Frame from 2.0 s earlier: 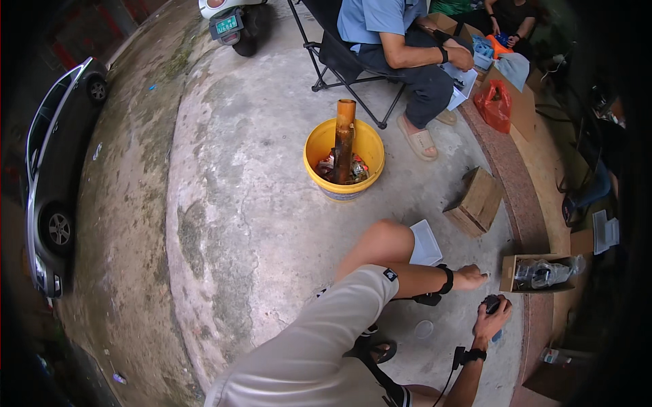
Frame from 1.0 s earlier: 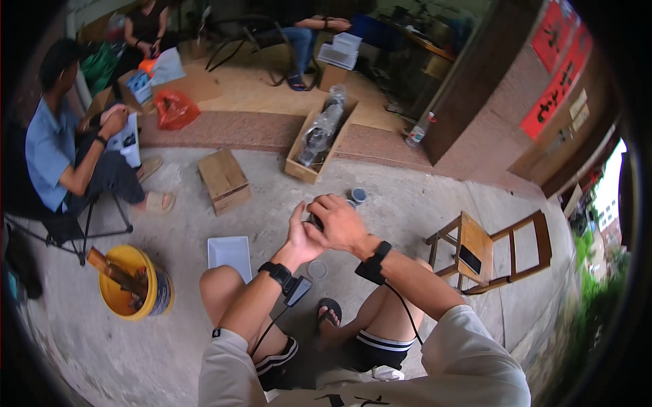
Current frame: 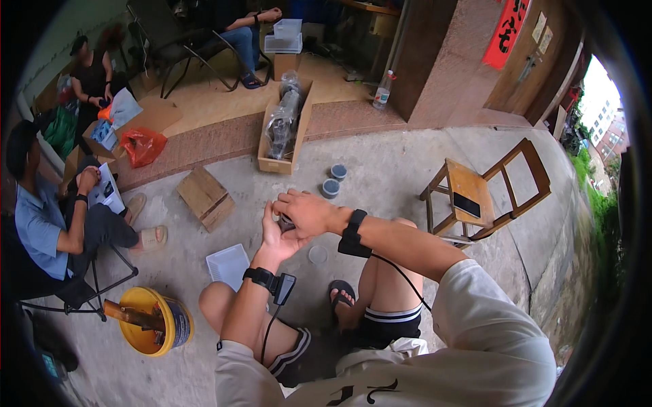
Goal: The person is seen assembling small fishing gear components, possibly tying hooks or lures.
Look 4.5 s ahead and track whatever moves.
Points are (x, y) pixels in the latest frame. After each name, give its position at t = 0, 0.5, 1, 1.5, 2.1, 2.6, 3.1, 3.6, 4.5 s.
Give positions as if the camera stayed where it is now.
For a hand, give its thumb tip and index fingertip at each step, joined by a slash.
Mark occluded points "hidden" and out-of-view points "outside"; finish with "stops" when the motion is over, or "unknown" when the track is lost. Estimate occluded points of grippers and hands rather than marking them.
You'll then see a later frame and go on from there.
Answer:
clear plastic cup of black parts: (285, 223) (270, 242) (254, 267) (246, 271) (225, 227) (257, 226) (271, 263) (270, 240) (348, 201)
clear round plastic lid: (318, 254) (318, 256) (317, 257) (317, 258) (262, 209) (260, 222) (272, 260) (269, 235) (350, 202)
left hand: (268, 201)/(300, 205) (258, 221)/(286, 221) (237, 259)/(260, 257) (228, 263)/(251, 259) (206, 223)/(227, 218) (246, 213)/(263, 219) (266, 246)/(280, 259) (253, 232)/(269, 236) (272, 290)/(270, 287)
right hand: (290, 236)/(281, 213) (274, 250)/(267, 231) (287, 240)/(294, 227) (312, 266)/(321, 245) (254, 208)/(257, 206) (262, 233)/(248, 208) (277, 274)/(263, 253) (265, 239)/(269, 222) (342, 206)/(356, 193)

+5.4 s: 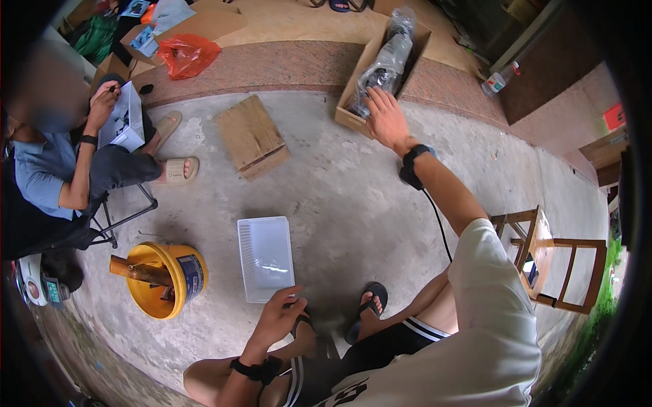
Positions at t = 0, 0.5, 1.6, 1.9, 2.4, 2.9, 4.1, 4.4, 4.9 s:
clear plastic cup of black parts: hidden hidden hidden hidden (398, 73) (402, 65) (349, 132) (329, 187) (311, 272)
clear plastic bag of cups: (381, 76) (383, 84) (391, 81) (391, 79) (383, 83) (375, 99) (380, 89) stops
left hand: (303, 304)/(301, 290) (304, 310)/(300, 296) (295, 318)/(292, 307) (297, 319)/(294, 308) (307, 303)/(302, 289) (322, 256)/(320, 241) (295, 294)/(303, 283) (277, 259)/(280, 246) (302, 265)/(308, 264)
right hand: (373, 115)/(370, 99) (377, 111)/(374, 110) (359, 96)/(377, 96) (354, 97)/(369, 95) (388, 71)/(393, 63) (399, 71)/(422, 48) (349, 122)/(362, 109) (331, 182)/(339, 167) (319, 289)/(325, 240)

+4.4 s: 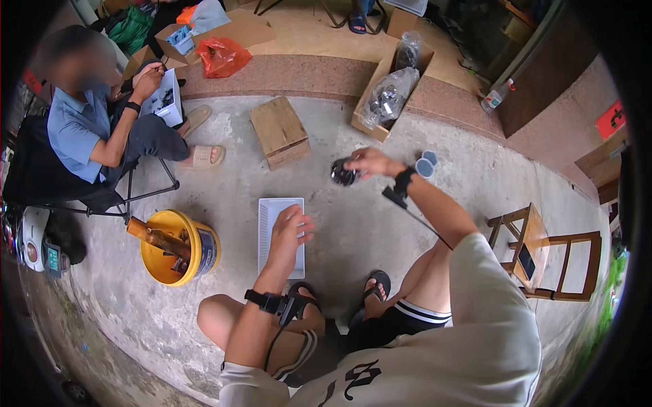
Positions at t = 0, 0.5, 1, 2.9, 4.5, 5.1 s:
clear plastic cup of black parts: (344, 171) (327, 233) (318, 225) (321, 272) (271, 228) (274, 231)
clear round plastic lid: hidden (343, 226) (322, 220) (325, 273) (351, 182) (370, 176)
left hand: (301, 214)/(301, 210) (320, 227)/(323, 232) (299, 218)/(321, 218) (319, 277)/(328, 252) (284, 235)/(259, 226) (284, 237)/(259, 223)
right hand: (347, 164)/(353, 156) (335, 241)/(341, 204) (318, 240)/(324, 208) (336, 284)/(310, 258) (343, 185)/(343, 164) (367, 185)/(365, 160)

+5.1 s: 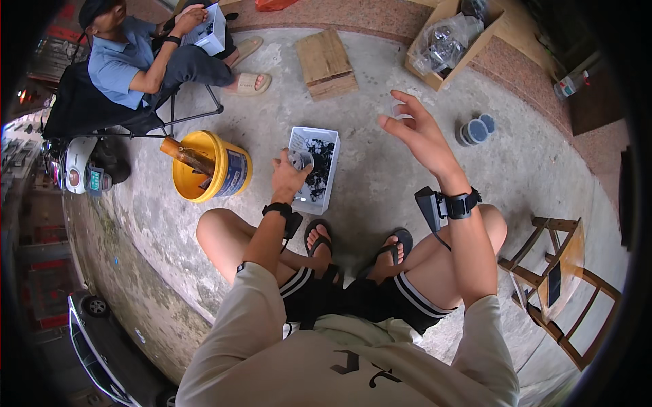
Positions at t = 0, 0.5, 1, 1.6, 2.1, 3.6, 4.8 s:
clear plastic cup of black parts: (301, 161) (311, 174) (314, 180) (289, 155) (288, 167) (237, 168) (279, 174)
clear round plastic lid: (395, 114) (399, 113) (401, 114) (337, 180) (310, 191) (287, 187) (292, 178)
left hand: (309, 169)/(287, 150) (312, 173)/(289, 155) (322, 193)/(307, 168) (262, 148)/(293, 146) (267, 157)/(295, 153) (219, 173)/(254, 157) (259, 168)/(291, 170)
right hand: (384, 121)/(395, 97) (388, 124)/(400, 98) (387, 126)/(402, 98) (338, 193)/(323, 155) (312, 207)/(298, 172) (287, 202)/(281, 179) (296, 192)/(280, 158)

